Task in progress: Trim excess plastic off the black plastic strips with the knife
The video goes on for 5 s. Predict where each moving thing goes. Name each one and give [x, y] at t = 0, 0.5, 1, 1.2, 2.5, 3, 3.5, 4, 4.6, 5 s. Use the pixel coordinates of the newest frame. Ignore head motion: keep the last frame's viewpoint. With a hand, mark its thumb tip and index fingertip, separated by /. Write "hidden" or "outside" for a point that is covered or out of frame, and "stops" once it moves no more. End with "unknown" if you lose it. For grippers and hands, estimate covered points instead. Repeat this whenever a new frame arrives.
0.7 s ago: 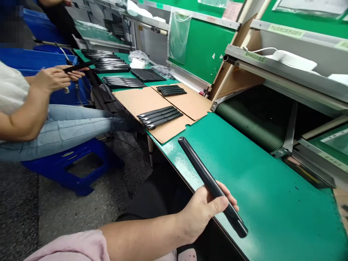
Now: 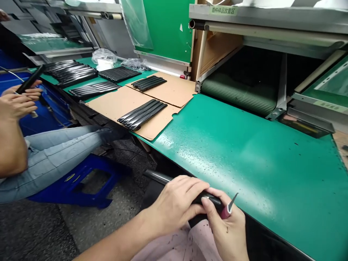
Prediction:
black plastic strip: [185, 188] [190, 188] [187, 185] [186, 186] [179, 179] [177, 182] [220, 147] [188, 140] [192, 146] [188, 151]
pink-handled trimming knife: [227, 211] [217, 195] [210, 189] [207, 190] [200, 191] [208, 185] [243, 177] [212, 171] [210, 182] [211, 186]
left hand: [204, 211]/[211, 191] [194, 192]/[202, 184] [191, 190]/[198, 183] [190, 191]/[198, 183] [180, 180]/[185, 177] [185, 190]/[191, 179] [216, 150]/[219, 131] [198, 132]/[195, 131] [204, 143]/[199, 143] [199, 140]/[195, 142]
right hand: [208, 199]/[207, 191] [213, 195]/[205, 184] [208, 187]/[198, 179] [204, 189]/[197, 179] [196, 187]/[191, 174] [205, 183]/[198, 175] [233, 162]/[231, 166] [207, 171]/[203, 164] [185, 190]/[200, 187] [189, 190]/[202, 191]

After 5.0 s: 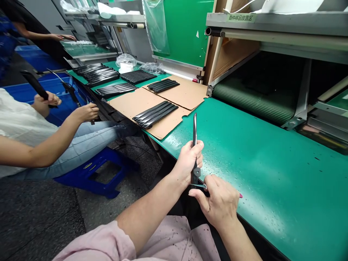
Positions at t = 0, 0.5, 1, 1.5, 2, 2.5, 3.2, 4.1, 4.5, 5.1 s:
black plastic strip: [195, 152] [196, 151] [195, 151] [192, 147] [195, 147] [199, 154] [191, 149] [173, 144] [111, 146] [154, 135]
pink-handled trimming knife: [215, 190] [213, 189] [215, 189] [211, 197] [214, 189] [220, 186] [211, 188] [211, 187] [193, 184] [210, 189]
left hand: [206, 143]/[203, 144] [197, 139]/[204, 140] [199, 142]/[203, 142] [197, 139]/[200, 142] [198, 139]/[200, 154] [205, 146]/[205, 162] [191, 135]/[204, 140] [182, 134]/[177, 144] [160, 149]/[157, 148] [164, 140]/[164, 143]
right hand: [193, 190]/[206, 193] [194, 194]/[209, 196] [194, 189]/[209, 195] [196, 198]/[204, 203] [205, 187]/[206, 181] [214, 181]/[210, 184] [211, 190]/[201, 183] [206, 182]/[203, 176] [189, 180]/[186, 177] [200, 182]/[202, 175]

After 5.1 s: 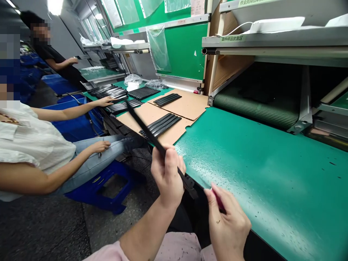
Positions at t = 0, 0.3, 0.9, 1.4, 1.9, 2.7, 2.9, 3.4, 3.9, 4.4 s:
black plastic strip: [162, 149] [195, 170] [200, 173] [201, 176] [211, 193] [192, 189] [192, 189] [196, 196] [198, 195] [202, 192]
pink-handled trimming knife: [219, 201] [213, 196] [222, 181] [222, 194] [253, 156] [223, 202] [224, 207] [227, 201] [224, 188] [238, 202]
left hand: [171, 154]/[171, 156] [194, 146]/[200, 155] [201, 149]/[207, 160] [203, 155]/[208, 165] [213, 176]/[220, 192] [194, 188]/[190, 195] [196, 188]/[191, 195] [198, 198]/[192, 200] [202, 198]/[197, 202] [209, 201]/[206, 200]
right hand: [208, 194]/[209, 187] [209, 197]/[207, 198] [217, 180]/[214, 176] [216, 193]/[215, 185] [249, 151]/[248, 147] [204, 219]/[220, 212] [203, 222]/[226, 219] [211, 205]/[223, 208] [212, 197]/[219, 196] [210, 193]/[220, 200]

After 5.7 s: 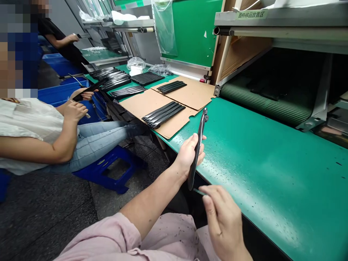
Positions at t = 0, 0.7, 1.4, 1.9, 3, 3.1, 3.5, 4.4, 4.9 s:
black plastic strip: [198, 149] [199, 150] [202, 155] [208, 170] [174, 124] [175, 125] [178, 129] [189, 127] [193, 159]
pink-handled trimming knife: [210, 196] [217, 202] [222, 197] [238, 164] [232, 187] [232, 185] [231, 184] [240, 194] [226, 200]
left hand: [198, 130]/[205, 139] [198, 134]/[209, 140] [201, 137]/[208, 145] [212, 149]/[216, 161] [189, 155]/[199, 143] [190, 155]/[200, 143] [191, 158]/[203, 150] [198, 152]/[209, 148] [197, 164]/[197, 163]
right hand: [205, 200]/[197, 194] [207, 197]/[204, 190] [211, 191]/[210, 184] [230, 161]/[231, 155] [209, 179]/[207, 180] [209, 178]/[207, 179] [208, 178]/[208, 180] [216, 179]/[226, 199] [228, 194]/[215, 189]

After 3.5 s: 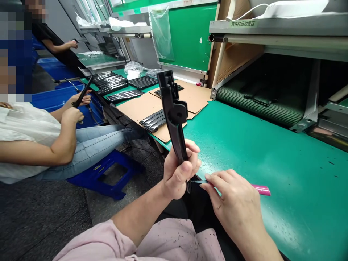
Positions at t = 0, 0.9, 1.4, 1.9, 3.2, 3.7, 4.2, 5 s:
black plastic strip: [176, 133] [187, 131] [191, 161] [191, 175] [202, 184] [202, 182] [212, 188] [225, 165]
pink-handled trimming knife: [229, 186] [238, 196] [225, 203] [227, 192] hidden [258, 176] [240, 174] [258, 185]
left hand: [189, 161]/[200, 153] [196, 156]/[207, 151] [195, 167]/[195, 166] [196, 179]/[199, 181] [208, 194]/[207, 195] [206, 188]/[209, 192] [213, 197]/[211, 197] [180, 159]/[191, 159]
right hand: [206, 180]/[206, 183] [214, 182]/[224, 202] [226, 197]/[214, 191] [228, 194]/[219, 184] unknown

